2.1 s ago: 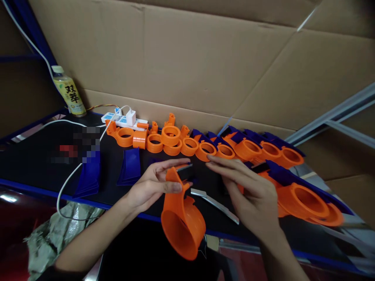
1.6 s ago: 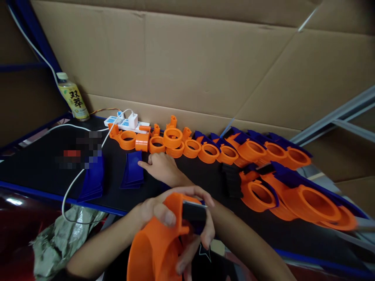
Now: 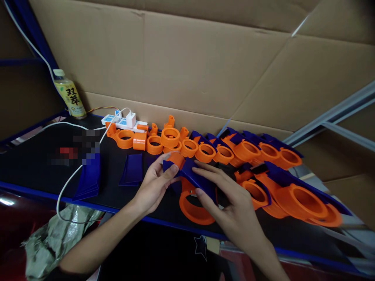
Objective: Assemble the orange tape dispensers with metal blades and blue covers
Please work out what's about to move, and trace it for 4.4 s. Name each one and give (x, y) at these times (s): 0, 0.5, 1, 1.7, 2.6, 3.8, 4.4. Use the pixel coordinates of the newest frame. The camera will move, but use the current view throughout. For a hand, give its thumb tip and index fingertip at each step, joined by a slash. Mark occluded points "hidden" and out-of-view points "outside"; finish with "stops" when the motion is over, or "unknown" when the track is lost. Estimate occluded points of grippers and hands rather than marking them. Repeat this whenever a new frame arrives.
orange tape dispenser: (192, 194) (195, 204) (194, 182) (223, 140) (229, 142) stops
orange tape dispenser: (189, 146) (189, 146) (189, 146) (189, 146) (190, 138) (192, 192) (197, 205)
blue plastic cover: (199, 178) (215, 215) (195, 167) (216, 128) (220, 130) stops
serrated metal blade: hidden hidden hidden (198, 193) (198, 193) (200, 194) (211, 173)
left hand: (178, 164)/(176, 154) (202, 234)/(193, 173) (181, 169)/(166, 151) (184, 172)/(188, 162) (188, 173)/(193, 171) (177, 160)/(178, 160) (189, 172)/(187, 169)
right hand: (198, 189)/(193, 169) (211, 194)/(220, 192) (186, 206)/(194, 169) (219, 141)/(227, 131) (194, 147)/(192, 144) (214, 198)/(208, 192) (214, 178)/(208, 175)

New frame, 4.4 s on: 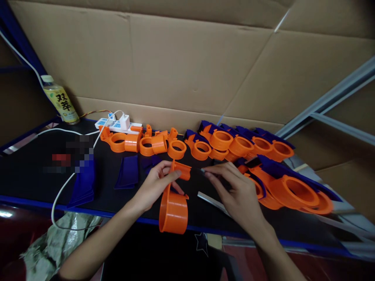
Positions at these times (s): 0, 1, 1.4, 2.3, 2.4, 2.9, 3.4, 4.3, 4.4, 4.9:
orange tape dispenser: (174, 203) (182, 212) (185, 213) (153, 191) (151, 192) (166, 201) (166, 204) (163, 209) (163, 210) (172, 220)
serrated metal blade: (204, 170) (188, 170) (184, 168) (159, 148) (159, 149) (171, 159) (172, 162) (174, 164) (174, 165) (179, 163)
black plastic strip: hidden hidden (192, 175) (159, 154) (159, 154) (173, 165) (174, 167) (175, 170) (175, 170) (179, 169)
small blue plastic cap: hidden hidden hidden hidden hidden (185, 158) (182, 166) (183, 177) (183, 177) (191, 174)
left hand: (182, 170)/(181, 168) (185, 173)/(185, 173) (186, 175)/(185, 172) (155, 149)/(163, 156) (156, 150)/(165, 158) (170, 159)/(170, 161) (171, 161)/(171, 166) (179, 175)/(177, 169) (180, 175)/(177, 169) (178, 175)/(182, 167)
right hand: (207, 174)/(202, 172) (224, 190)/(216, 186) (199, 181)/(195, 174) (180, 192)/(166, 186) (180, 190)/(167, 185) (187, 165)/(186, 157) (186, 173)/(183, 159) (187, 182)/(183, 169) (187, 182)/(183, 169) (194, 183)/(190, 169)

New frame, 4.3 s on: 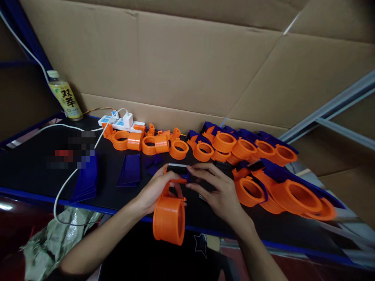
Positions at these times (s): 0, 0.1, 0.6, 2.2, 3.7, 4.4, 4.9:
orange tape dispenser: (169, 209) (169, 210) (183, 218) hidden (173, 173) (177, 173) (180, 175)
blue plastic cover: (130, 169) (130, 169) (130, 169) (135, 151) (173, 152) (170, 154) (174, 156)
small blue plastic cap: (186, 177) (186, 178) (194, 175) hidden (154, 154) (154, 157) (156, 158)
right hand: (190, 182)/(187, 170) (190, 183)/(186, 169) (197, 184)/(194, 170) (143, 154)/(146, 153) (175, 161)/(170, 147) (175, 163)/(169, 150) (177, 165)/(172, 152)

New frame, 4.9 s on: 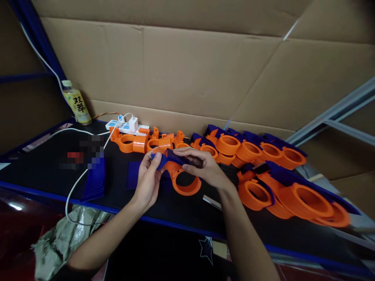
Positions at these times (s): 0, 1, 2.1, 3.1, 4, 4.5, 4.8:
orange tape dispenser: (183, 176) (179, 179) (184, 185) (203, 162) (205, 144) stops
blue plastic cover: (178, 158) (194, 181) (200, 190) (200, 144) (198, 130) stops
small blue plastic cap: (161, 160) hidden hidden (186, 140) hidden hidden hidden
left hand: (159, 152)/(160, 151) (194, 202)/(179, 160) (197, 212)/(185, 165) (170, 157)/(166, 147) (185, 172)/(188, 165) (187, 175)/(191, 171) (191, 175)/(194, 167)
right hand: (180, 166)/(175, 154) (187, 169)/(192, 165) (193, 182)/(193, 173) (200, 173)/(212, 146) (203, 144)/(215, 133) (201, 144)/(214, 134) (200, 144)/(211, 133)

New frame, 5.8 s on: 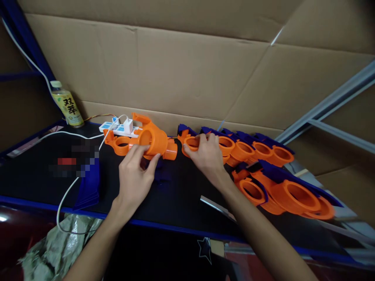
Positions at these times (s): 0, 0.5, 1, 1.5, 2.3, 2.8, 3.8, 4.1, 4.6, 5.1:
orange tape dispenser: (190, 144) (182, 148) (183, 149) stops
orange tape dispenser: (152, 138) (155, 143) (171, 161) (194, 171) (171, 193) (171, 200) (180, 228) (156, 194) (151, 187) (154, 189)
blue plastic cover: (186, 130) (179, 137) stops
serrated metal blade: hidden hidden (206, 200) (206, 200) (200, 191) (198, 188) (187, 182) (166, 156) (159, 150) (161, 153)
left hand: (157, 154)/(153, 150) (156, 161)/(153, 155) (163, 179)/(170, 176) (182, 195)/(193, 175) (169, 162)/(170, 162) (176, 169)/(176, 169) (188, 189)/(189, 185) (161, 160)/(161, 160) (154, 155)/(153, 155) (156, 157)/(155, 155)
right hand: (187, 142)/(197, 137) (177, 144)/(189, 144) (185, 150)/(181, 150) unknown

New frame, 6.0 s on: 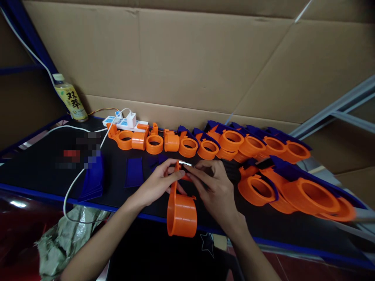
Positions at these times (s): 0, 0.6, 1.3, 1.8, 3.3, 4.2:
orange tape dispenser: (182, 208) (152, 185) (150, 184) (163, 193) (167, 194) (169, 206)
serrated metal blade: (185, 163) (159, 144) (158, 145) (168, 152) (171, 153) (177, 159)
black plastic strip: (187, 169) (160, 149) (159, 149) (170, 157) (171, 157) (177, 164)
small blue plastic cap: hidden hidden (177, 165) (181, 159) (185, 162) (187, 166)
left hand: (187, 170)/(186, 165) (157, 149)/(157, 152) (155, 147)/(155, 150) (167, 155)/(165, 155) (169, 155)/(172, 155) (174, 159)/(177, 161)
right hand: (192, 173)/(185, 164) (184, 171)/(174, 164) (175, 168)/(172, 160) (182, 164)/(181, 151) (186, 168)/(181, 156) (184, 173)/(186, 158)

